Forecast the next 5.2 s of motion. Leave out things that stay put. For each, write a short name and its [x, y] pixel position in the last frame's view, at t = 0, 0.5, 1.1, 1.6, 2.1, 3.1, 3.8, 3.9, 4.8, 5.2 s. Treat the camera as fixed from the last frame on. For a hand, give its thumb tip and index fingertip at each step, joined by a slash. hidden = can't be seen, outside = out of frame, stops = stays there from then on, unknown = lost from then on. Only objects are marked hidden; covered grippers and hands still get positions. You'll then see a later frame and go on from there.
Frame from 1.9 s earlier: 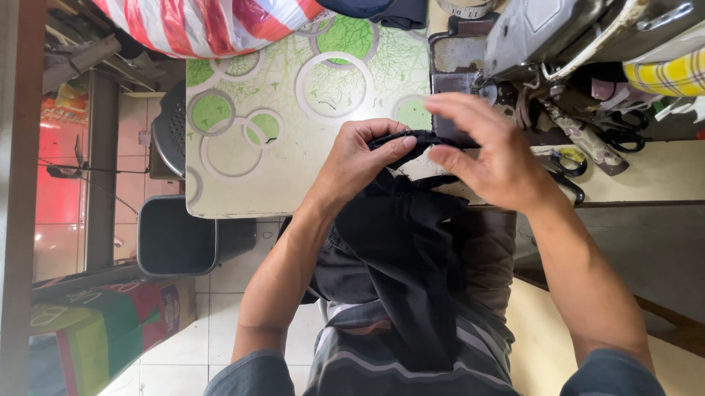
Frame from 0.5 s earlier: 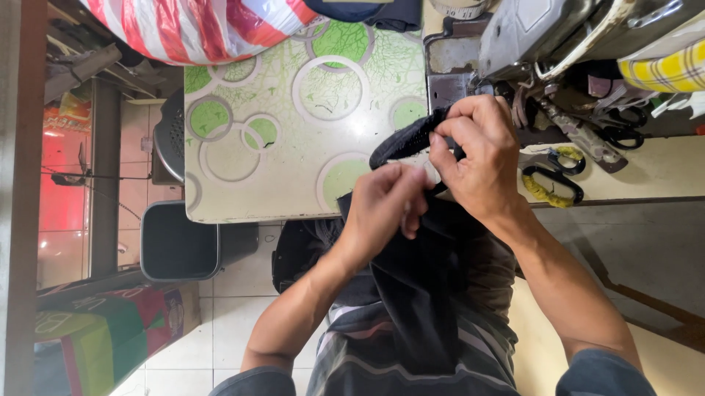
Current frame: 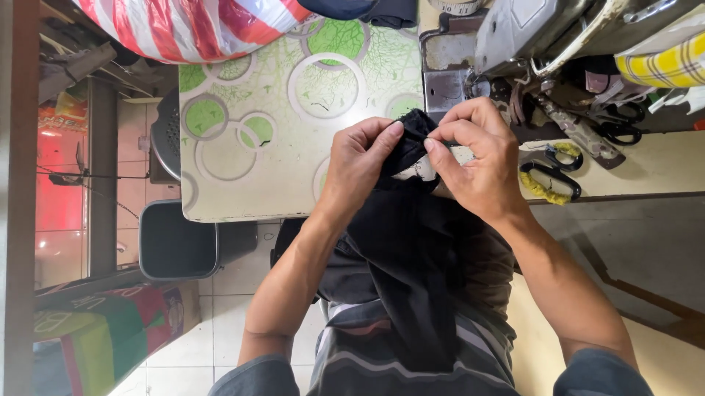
scissors with yellow-wrapped handle: [540, 173] [540, 173] [540, 173] [523, 158] [519, 166] [467, 193] [478, 201] [480, 203] [477, 200] [473, 199]
left hand: [402, 125]/[410, 133] [415, 135]/[415, 139] [416, 135]/[415, 136] [403, 126]/[404, 133] [396, 129]/[400, 131] [409, 130]/[409, 133] [407, 140]/[408, 146] [407, 142]/[409, 146] [415, 148]/[417, 151] [424, 152]/[422, 153]
right hand: [430, 137]/[431, 139] [426, 135]/[426, 139] [430, 135]/[431, 135] [559, 182]/[549, 141] [533, 202]/[543, 174] [467, 212]/[465, 189] [482, 229]/[475, 193] [485, 232]/[477, 194] [472, 220]/[470, 193] [464, 218]/[466, 195]

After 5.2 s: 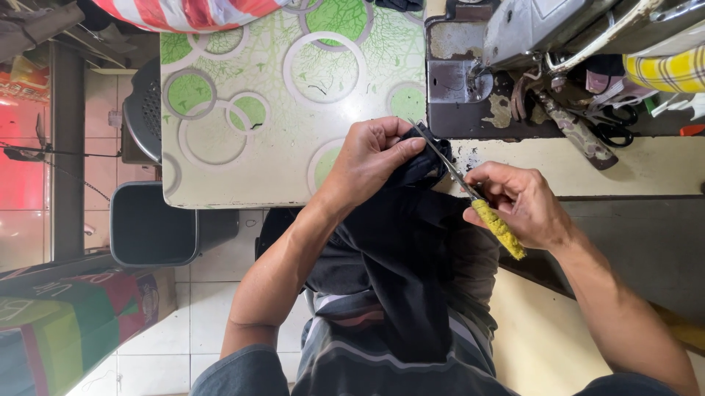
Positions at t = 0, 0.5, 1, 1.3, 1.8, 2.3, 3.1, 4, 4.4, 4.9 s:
scissors with yellow-wrapped handle: [474, 196] [468, 195] [463, 190] [469, 150] [463, 130] [493, 121] stops
left hand: [430, 146]/[426, 147] [424, 141]/[423, 144] [417, 146]/[416, 145] [382, 123]/[388, 98] [361, 126]/[344, 86] [380, 131]/[371, 102] [385, 124]/[368, 109] [386, 123]/[371, 112] [388, 121]/[373, 111] [391, 117]/[394, 123]
right hand: [462, 215]/[465, 191] [461, 211]/[462, 193] [454, 203]/[458, 184] [477, 172]/[494, 147] [486, 136]/[497, 147] [394, 129]/[395, 128] [395, 126]/[393, 126] [399, 119]/[393, 123] [400, 118]/[396, 119] [406, 117]/[399, 124]

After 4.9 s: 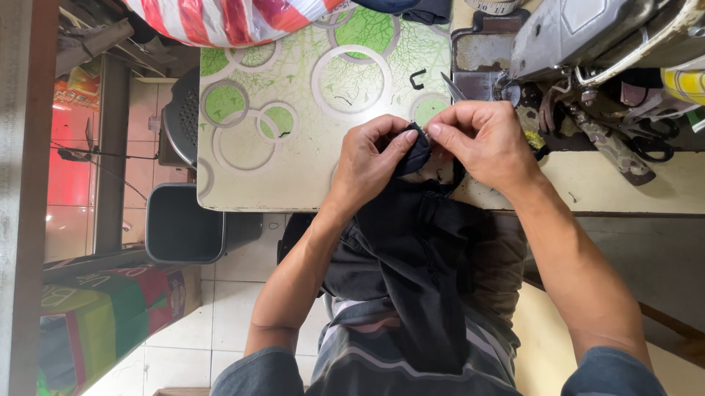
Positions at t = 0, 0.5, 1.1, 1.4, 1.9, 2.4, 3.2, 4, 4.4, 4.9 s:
scissors with yellow-wrapped handle: [520, 135] [520, 135] [520, 135] [520, 135] [520, 135] [520, 135] [520, 135] [520, 135] [486, 137] [648, 170]
left hand: [416, 128]/[419, 133] [415, 135]/[421, 137] [412, 137]/[421, 137] [414, 140]/[421, 138] [409, 133]/[417, 130] [407, 127]/[415, 130] [407, 113]/[411, 120] [416, 134]/[415, 134] [402, 136]/[402, 133] [381, 136]/[384, 116]
right hand: [431, 128]/[424, 135] [422, 127]/[423, 132] [430, 133]/[425, 133] [426, 134]/[427, 137] [427, 132]/[437, 137] [419, 138]/[421, 128] [449, 137]/[454, 142] [435, 137]/[439, 142] [474, 147]/[477, 122] [652, 191]/[657, 164]

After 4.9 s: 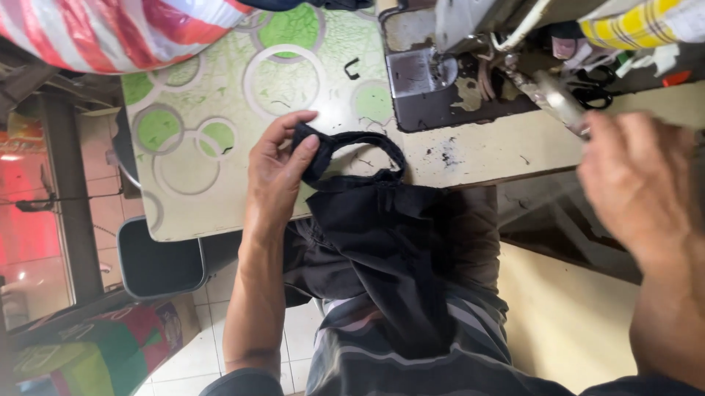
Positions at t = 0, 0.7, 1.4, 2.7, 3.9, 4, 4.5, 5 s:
black garment: [383, 236] [369, 246] [366, 251] [402, 220] [409, 200] [411, 196] [412, 192] [413, 189]
scissors with yellow-wrapped handle: [584, 123] hidden hidden [641, 107] stops
left hand: [317, 137]/[316, 117] [313, 149]/[301, 131] [357, 132]/[361, 117] [410, 96]/[405, 85] [410, 109]/[423, 102] [409, 103]/[425, 96] [408, 94]/[428, 82] [408, 96]/[429, 80]
right hand: [594, 141]/[593, 115] [482, 145]/[482, 133] [373, 146]/[369, 141] [467, 107]/[469, 123] [455, 111]/[440, 102] [455, 107]/[441, 101] [456, 95]/[443, 83] [460, 95]/[443, 80]

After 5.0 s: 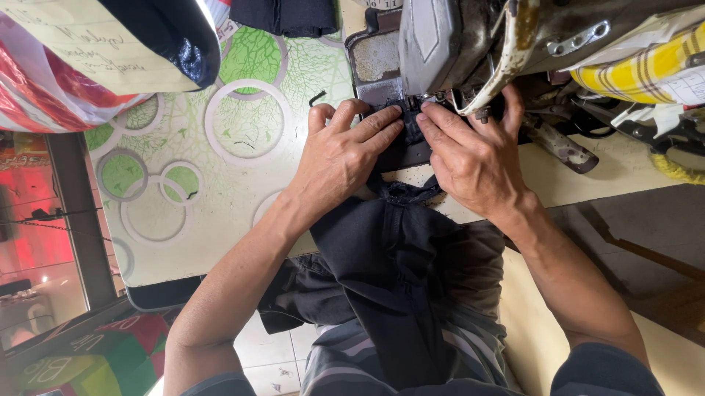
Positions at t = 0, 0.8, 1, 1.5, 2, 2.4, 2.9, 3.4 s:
left hand: [379, 137]/[402, 120] [379, 139]/[400, 121] [381, 140]/[400, 121] [385, 137]/[404, 118] [387, 143]/[400, 134] [388, 143]/[399, 131] [386, 138]/[399, 122] [384, 124]/[396, 109]
right hand: [439, 134]/[418, 118] [487, 68]/[443, 57] [473, 66]/[444, 54] [440, 117]/[428, 107] [441, 138]/[428, 141] [437, 139]/[426, 139] [435, 130]/[424, 129] [437, 120]/[420, 118]

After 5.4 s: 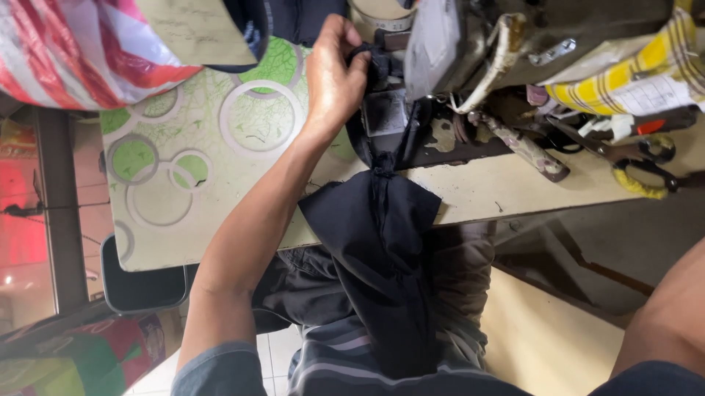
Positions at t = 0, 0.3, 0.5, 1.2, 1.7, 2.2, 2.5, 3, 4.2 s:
black garment: [374, 225] [383, 200] [385, 204] [387, 221] [383, 227] [384, 219] [396, 217] [403, 225] [389, 221]
scissors with yellow-wrapped handle: [622, 160] [622, 160] [596, 152] [552, 232] [461, 206] [586, 212] [633, 140] [676, 164] [676, 164]
left hand: [362, 57]/[353, 45] [305, 48]/[295, 32] [315, 89]/[297, 78] [333, 156]/[316, 138] [338, 159]/[319, 137] [320, 104]/[306, 84] [416, 159]/[403, 140] [409, 146]/[405, 148] [394, 84]/[387, 100]

